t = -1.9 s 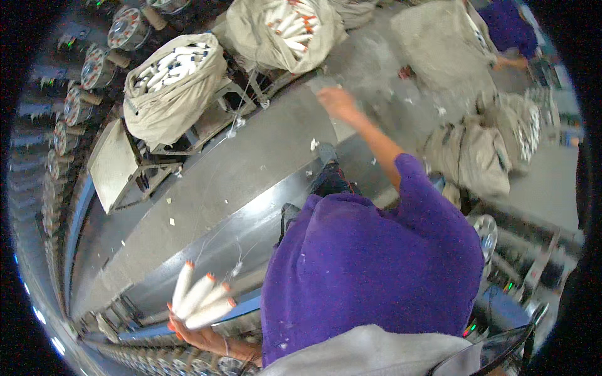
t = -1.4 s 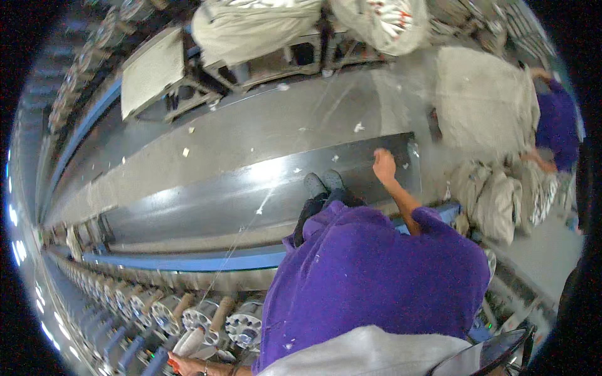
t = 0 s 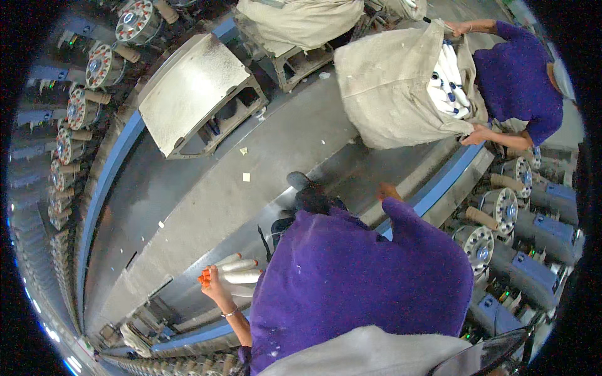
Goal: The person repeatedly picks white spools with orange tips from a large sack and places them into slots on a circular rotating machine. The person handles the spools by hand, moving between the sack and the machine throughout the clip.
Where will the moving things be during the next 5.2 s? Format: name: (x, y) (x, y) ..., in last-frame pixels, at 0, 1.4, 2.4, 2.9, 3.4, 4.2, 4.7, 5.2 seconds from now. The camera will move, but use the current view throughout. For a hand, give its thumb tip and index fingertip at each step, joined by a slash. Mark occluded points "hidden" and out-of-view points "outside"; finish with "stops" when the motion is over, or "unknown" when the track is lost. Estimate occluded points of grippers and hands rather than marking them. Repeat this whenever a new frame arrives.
bunch of white spools with orange tips: (231, 271) (126, 241) (170, 277) (157, 314) (160, 315) (159, 322) (168, 314) (166, 319)
left hand: (213, 266)/(212, 266) (111, 237)/(111, 235) (145, 275)/(147, 266) (143, 323)/(136, 309) (144, 330)/(139, 315) (152, 334)/(146, 327) (154, 323)/(146, 312) (151, 328)/(145, 317)
right hand: (377, 192)/(375, 189) (183, 126)/(178, 128) (246, 190)/(245, 191) (150, 268)/(151, 261) (131, 273)/(138, 278) (190, 247)/(191, 246) (232, 223)/(239, 222) (217, 224)/(208, 208)

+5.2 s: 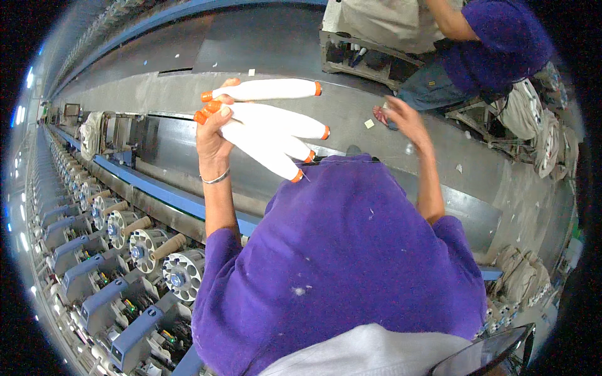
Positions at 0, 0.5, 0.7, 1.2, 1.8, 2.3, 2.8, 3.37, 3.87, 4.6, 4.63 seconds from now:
bunch of white spools with orange tips: (266, 125) (245, 118) (257, 123) (284, 141) (282, 143) (249, 115) (225, 68) (202, 29) outside outside outside
left hand: (226, 111)/(232, 94) (204, 114)/(201, 101) (224, 116)/(222, 101) (261, 125)/(260, 113) (254, 132)/(250, 124) (223, 110)/(221, 106) (205, 62)/(207, 60) (187, 31)/(185, 34) outside outside outside
right hand: (391, 122)/(393, 105) (405, 116)/(404, 124) (427, 109)/(423, 119) (361, 140)/(362, 151) (351, 135)/(355, 149) (318, 108)/(326, 117) (286, 62)/(293, 70) (246, 17)/(253, 22) outside outside outside

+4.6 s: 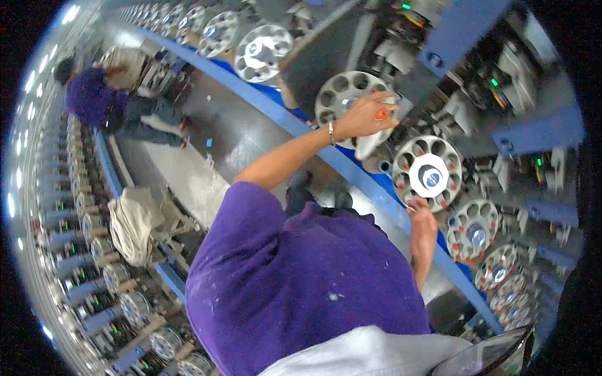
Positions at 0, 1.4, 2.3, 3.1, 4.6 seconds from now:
left hand: (391, 122)/(392, 109) (354, 143)/(358, 138) (316, 79)/(322, 76) outside (258, 166)/(263, 158)
right hand: (423, 211)/(418, 206) (370, 174)/(362, 177) (371, 103)/(373, 95) (325, 108)/(323, 88) (390, 116)/(399, 101)

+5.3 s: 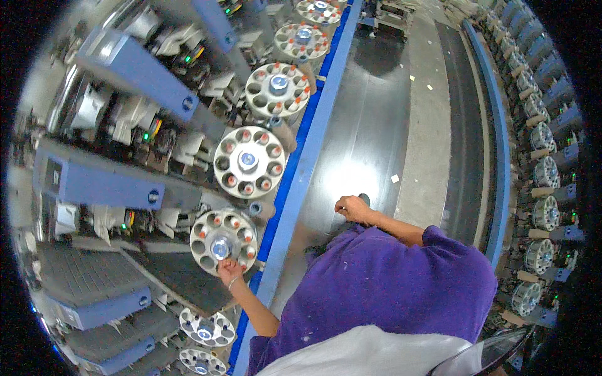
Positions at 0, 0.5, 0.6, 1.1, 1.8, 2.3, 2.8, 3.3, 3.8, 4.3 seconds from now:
left hand: (218, 258)/(221, 260) (225, 273)/(224, 278) (238, 262)/(237, 266) (367, 84)/(365, 84) (388, 77)/(386, 80) (433, 5)/(433, 6) (422, 6)/(420, 9) outside/(413, 2) outside outside
right hand: (340, 212)/(338, 211) (378, 138)/(379, 140) (379, 114)/(380, 115) (454, 159)/(455, 164) (448, 39)/(446, 40) (471, 69)/(471, 71) (443, 4)/(442, 5) (455, 15)/(456, 17) outside outside

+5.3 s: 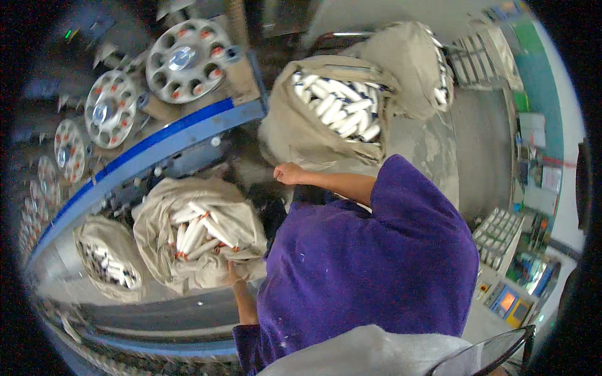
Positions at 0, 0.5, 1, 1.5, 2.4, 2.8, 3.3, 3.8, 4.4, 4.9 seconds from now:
large sack of orange-tipped spools on a cart: (199, 235) (197, 231) (192, 240) (171, 233) (120, 259) (103, 268) (89, 271) (80, 273) (73, 273) (68, 275)
large sack of blue-tipped spools on a cart: (111, 258) (111, 258) (111, 258) (107, 273) (83, 286) (76, 290) (69, 290) (64, 288) (60, 289) (58, 289)
left hand: (230, 259)/(224, 276) (251, 251)/(240, 269) (238, 262)/(229, 261) (206, 232)/(209, 253) (138, 260)/(155, 286) (115, 270)/(131, 292) (96, 275)/(110, 294) (85, 277)/(96, 294) (74, 278)/(83, 292) (91, 299)/(95, 301)
right hand: (278, 178)/(275, 177) (223, 209)/(225, 183) (207, 191)/(203, 185) (182, 204)/(167, 187) (123, 248)/(118, 219) (100, 260)/(95, 234) (86, 264)/(81, 243) (78, 265)/(76, 249) (70, 264)/(68, 253) (65, 269)/(61, 258)

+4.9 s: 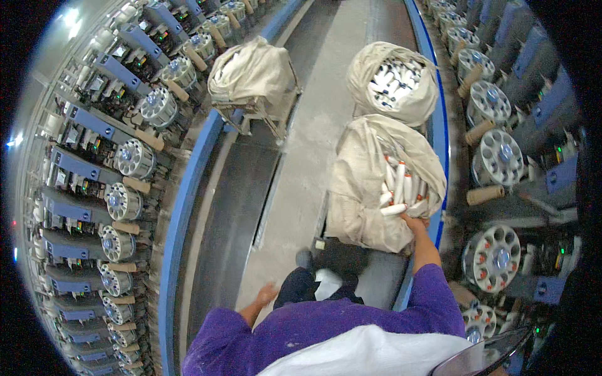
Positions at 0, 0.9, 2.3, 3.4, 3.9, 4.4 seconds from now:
large sack of orange-tipped spools on a cart: (388, 183) (390, 103) hidden hidden hidden hidden
large sack of blue-tipped spools on a cart: (392, 84) (379, 30) hidden hidden hidden hidden
left hand: (282, 284)/(277, 276) (298, 82)/(301, 79) (281, 45)/(281, 48) outside outside outside
right hand: (399, 215)/(423, 216) (403, 83)/(407, 81) outside outside outside outside

